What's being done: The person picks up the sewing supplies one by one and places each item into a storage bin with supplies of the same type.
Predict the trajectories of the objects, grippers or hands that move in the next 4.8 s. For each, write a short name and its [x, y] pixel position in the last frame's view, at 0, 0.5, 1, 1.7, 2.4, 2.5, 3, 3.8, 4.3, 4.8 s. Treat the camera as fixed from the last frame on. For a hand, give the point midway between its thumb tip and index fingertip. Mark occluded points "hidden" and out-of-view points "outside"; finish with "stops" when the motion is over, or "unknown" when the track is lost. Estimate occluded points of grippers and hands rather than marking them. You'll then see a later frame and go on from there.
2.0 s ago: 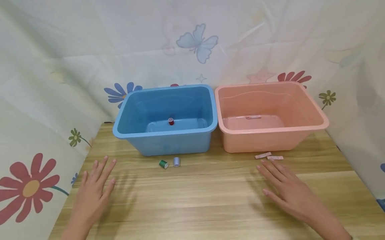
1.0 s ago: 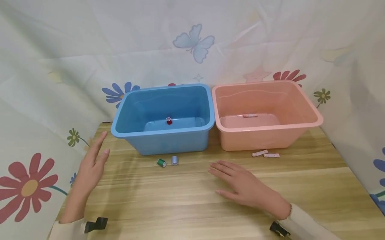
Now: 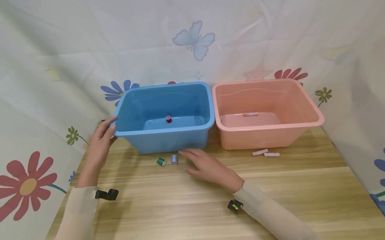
light blue thread spool: [174, 159] [174, 159] [174, 159] [175, 158] [177, 159] [177, 159] [177, 159] [179, 155] [180, 144] [184, 130]
right hand: [179, 160] [175, 157] [173, 157] [171, 159] [174, 159] [175, 159] [173, 159] [171, 155] [173, 145] [177, 131]

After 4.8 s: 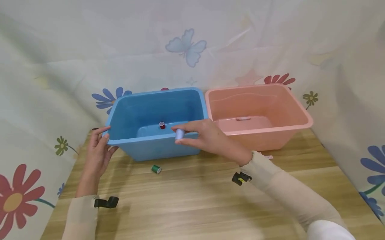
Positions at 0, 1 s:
light blue thread spool: [179, 135] [167, 94]
right hand: [172, 137] [159, 97]

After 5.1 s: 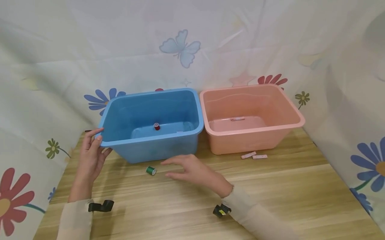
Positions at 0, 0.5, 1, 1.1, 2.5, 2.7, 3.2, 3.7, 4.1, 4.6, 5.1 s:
green thread spool: [151, 171] [151, 171] [151, 171] [151, 171] [152, 167] [152, 167] [156, 169] [158, 166] [158, 161] [158, 153] [159, 142]
right hand: [161, 168] [153, 169] [151, 167] [150, 167] [148, 166] [148, 166] [151, 170] [152, 167] [151, 162] [151, 154] [152, 144]

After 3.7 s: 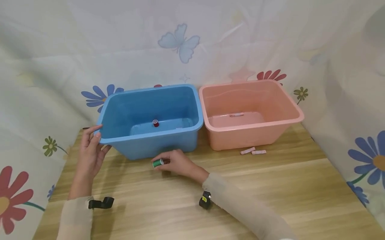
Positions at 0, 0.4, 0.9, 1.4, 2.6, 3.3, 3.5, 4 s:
green thread spool: [158, 163] [158, 157] [158, 150] [160, 139] [161, 126] [156, 107] [156, 101] [158, 86]
right hand: [151, 164] [151, 159] [151, 151] [152, 141] [154, 129] [148, 112] [148, 105] [149, 90]

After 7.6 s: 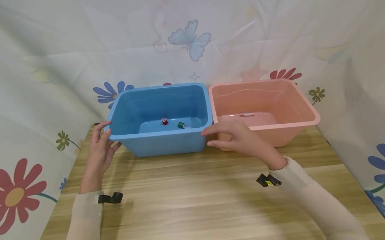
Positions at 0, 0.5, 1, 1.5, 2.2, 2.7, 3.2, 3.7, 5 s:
right hand: [201, 140] [223, 145] [241, 150] [261, 150] [266, 151] [263, 154] stops

